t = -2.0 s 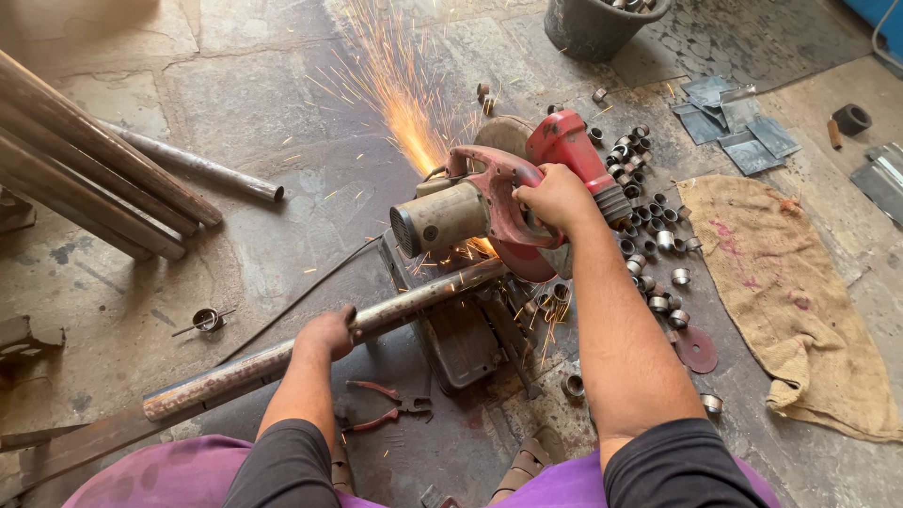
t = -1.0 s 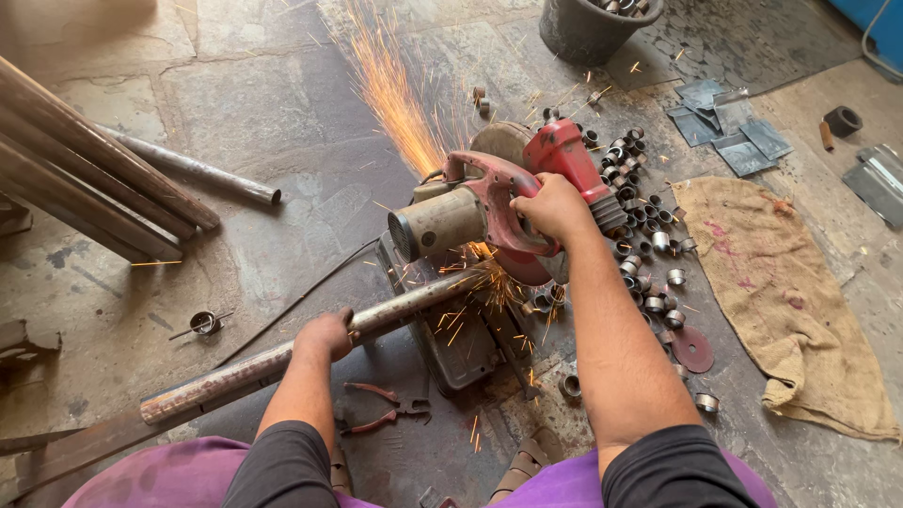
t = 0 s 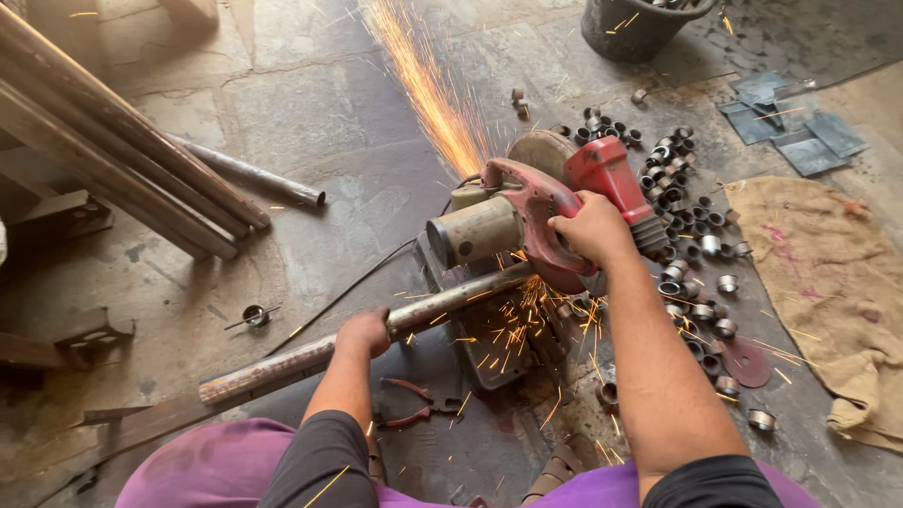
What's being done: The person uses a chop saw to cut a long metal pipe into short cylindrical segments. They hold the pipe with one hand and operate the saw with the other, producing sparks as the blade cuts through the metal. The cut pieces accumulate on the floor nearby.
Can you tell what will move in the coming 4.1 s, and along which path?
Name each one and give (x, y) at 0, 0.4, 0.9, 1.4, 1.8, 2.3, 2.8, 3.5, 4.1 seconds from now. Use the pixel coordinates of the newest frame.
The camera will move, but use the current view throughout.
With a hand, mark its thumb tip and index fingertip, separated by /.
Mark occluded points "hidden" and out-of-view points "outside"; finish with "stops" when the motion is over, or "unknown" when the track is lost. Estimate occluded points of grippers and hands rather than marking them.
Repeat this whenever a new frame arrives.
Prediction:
long steel pipe: (367, 332) (367, 332) (368, 331) (367, 335) (364, 336) (363, 335) (361, 336) (374, 324) (386, 319)
red and beige chop saw: (533, 223) (533, 228) (533, 230) (534, 234) (533, 238) (532, 239) (530, 240) (543, 194) (538, 185)
left hand: (391, 332)/(386, 310) (391, 332)/(385, 315) (391, 331)/(385, 317) (393, 331)/(384, 319) (393, 332)/(383, 321) (394, 333)/(383, 317) (395, 337)/(383, 319) (375, 323)/(381, 303) (395, 324)/(392, 307)
right hand: (551, 223)/(565, 211) (553, 229)/(569, 214) (553, 235)/(571, 217) (554, 243)/(570, 227) (554, 249)/(570, 233) (555, 253)/(569, 237) (556, 255)/(570, 239) (555, 171)/(562, 168) (542, 160)/(554, 158)

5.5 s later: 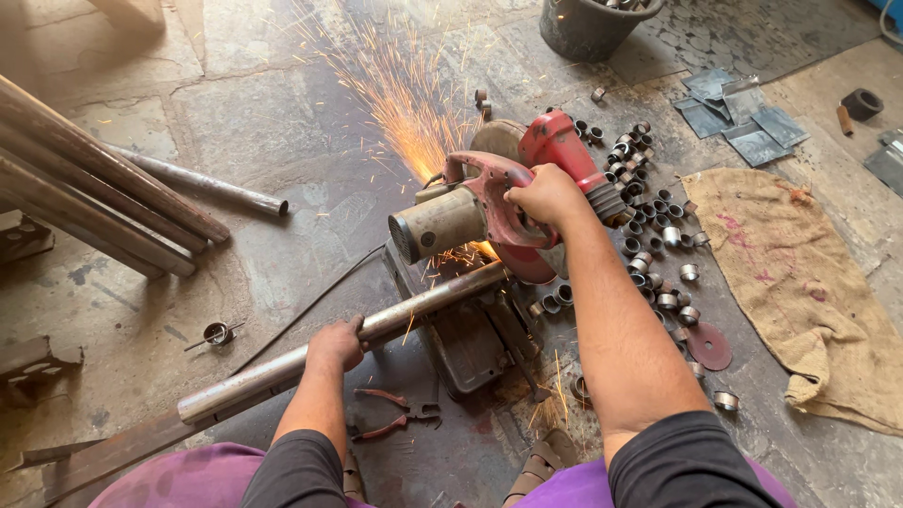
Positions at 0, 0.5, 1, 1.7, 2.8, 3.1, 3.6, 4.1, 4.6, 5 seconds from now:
red and beige chop saw: (498, 212) (498, 213) (500, 215) (501, 221) (502, 228) (501, 230) (503, 234) stops
right hand: (509, 198)/(519, 200) (512, 201)/(520, 198) (514, 204)/(523, 198) (516, 216)/(527, 207) (519, 233)/(535, 219) (521, 236)/(536, 223) (523, 244)/(539, 227) (524, 252)/(537, 236) stops

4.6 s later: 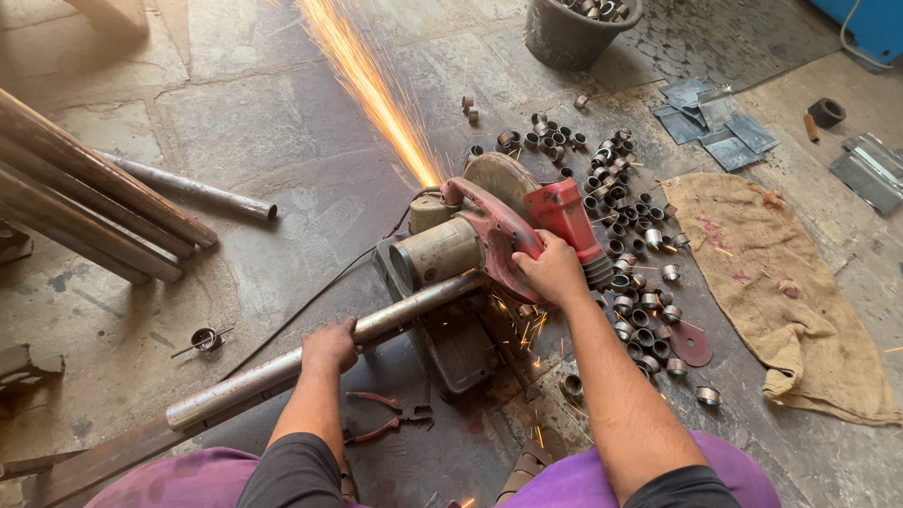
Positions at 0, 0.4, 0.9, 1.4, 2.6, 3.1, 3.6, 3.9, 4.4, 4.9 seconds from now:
long steel pipe: (334, 344) (335, 345) (338, 342) (341, 341) hidden (418, 261) (396, 249) (341, 298) (339, 318) (324, 337)
red and beige chop saw: (491, 241) (492, 243) (497, 229) (474, 168) hidden hidden hidden (452, 165) stops
left hand: (358, 349)/(353, 324) (359, 348)/(355, 325) (362, 347)/(356, 323) (358, 347)/(360, 323) (401, 325)/(396, 304) (392, 316)/(384, 297) (400, 321)/(392, 305) (362, 313)/(352, 300) (343, 308)/(339, 297) (333, 345)/(341, 310)
right hand: (515, 256)/(528, 240) (517, 258)/(530, 242) (516, 233)/(528, 217) (512, 173)/(524, 117) outside outside outside outside outside outside

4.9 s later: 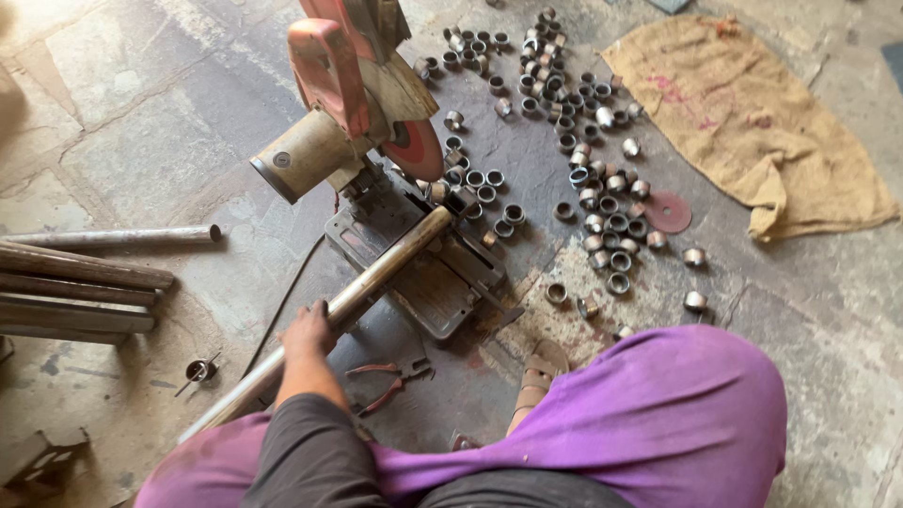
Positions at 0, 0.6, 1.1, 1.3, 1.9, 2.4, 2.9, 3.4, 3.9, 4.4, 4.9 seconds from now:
long steel pipe: (313, 327) (297, 321) (370, 277) (357, 285) (324, 325) (318, 325) (325, 331) stops
red and beige chop saw: (356, 127) (356, 127) (356, 127) (356, 127) (356, 127) (356, 127) (356, 127) (361, 123) (385, 142) (395, 157) (402, 171)
left hand: (323, 332)/(321, 298) (323, 322)/(320, 283) (390, 265)/(396, 230) (376, 279)/(383, 240) (331, 318)/(322, 303) (329, 330)/(320, 312) (338, 335)/(330, 308) stops
right hand: (759, 469)/(817, 465) (746, 334)/(771, 307) (769, 343)/(780, 328) (766, 348)/(775, 334) (699, 286)/(707, 256) (524, 253)/(514, 213) (333, 109)/(314, 64) (318, 59)/(332, 30) (372, 114)/(363, 89) (388, 141)/(392, 134) (403, 164)/(399, 151)

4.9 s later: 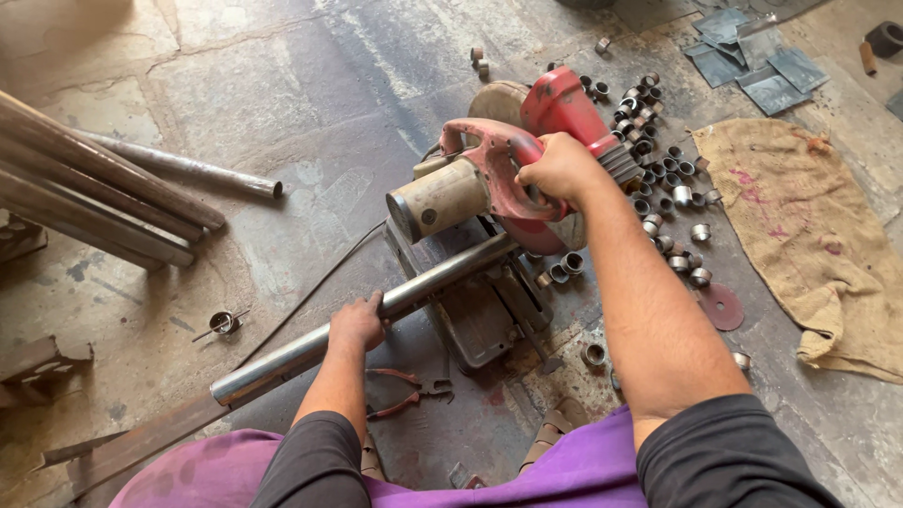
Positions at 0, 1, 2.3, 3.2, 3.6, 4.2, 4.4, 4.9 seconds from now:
red and beige chop saw: (498, 183) (499, 187) (502, 194) (502, 203) (501, 207) (500, 212) stops
right hand: (520, 180)/(519, 167) (522, 186)/(521, 171) (530, 204)/(530, 187) (533, 222)/(535, 195) (534, 228)/(539, 200) (534, 235)/(540, 206) stops

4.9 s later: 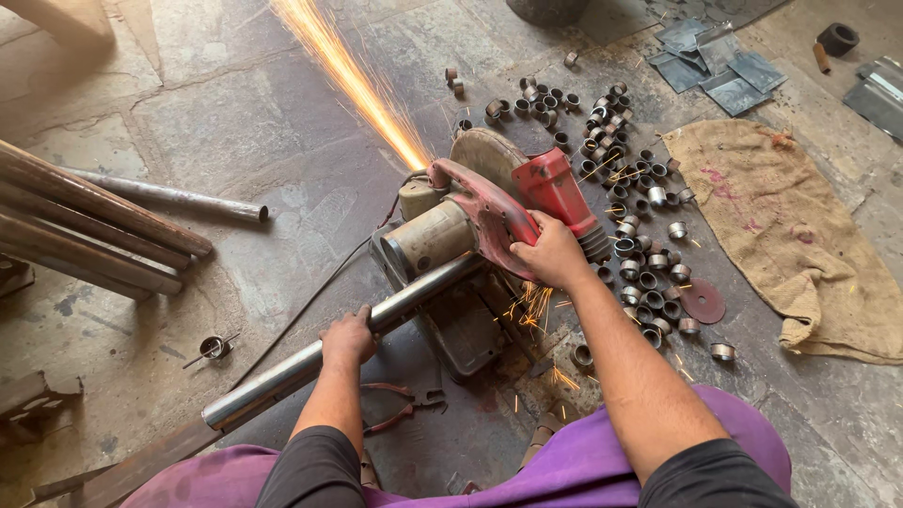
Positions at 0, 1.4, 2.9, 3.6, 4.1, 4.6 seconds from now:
long steel pipe: (350, 336) (363, 330) stops
red and beige chop saw: (481, 227) (477, 176) (475, 180) (472, 186) (475, 194) (477, 196)
right hand: (512, 247)/(516, 218) (484, 148)/(486, 140) (489, 164)/(487, 154) (490, 170)/(487, 162) (495, 186)/(491, 171) (496, 188)/(494, 171)

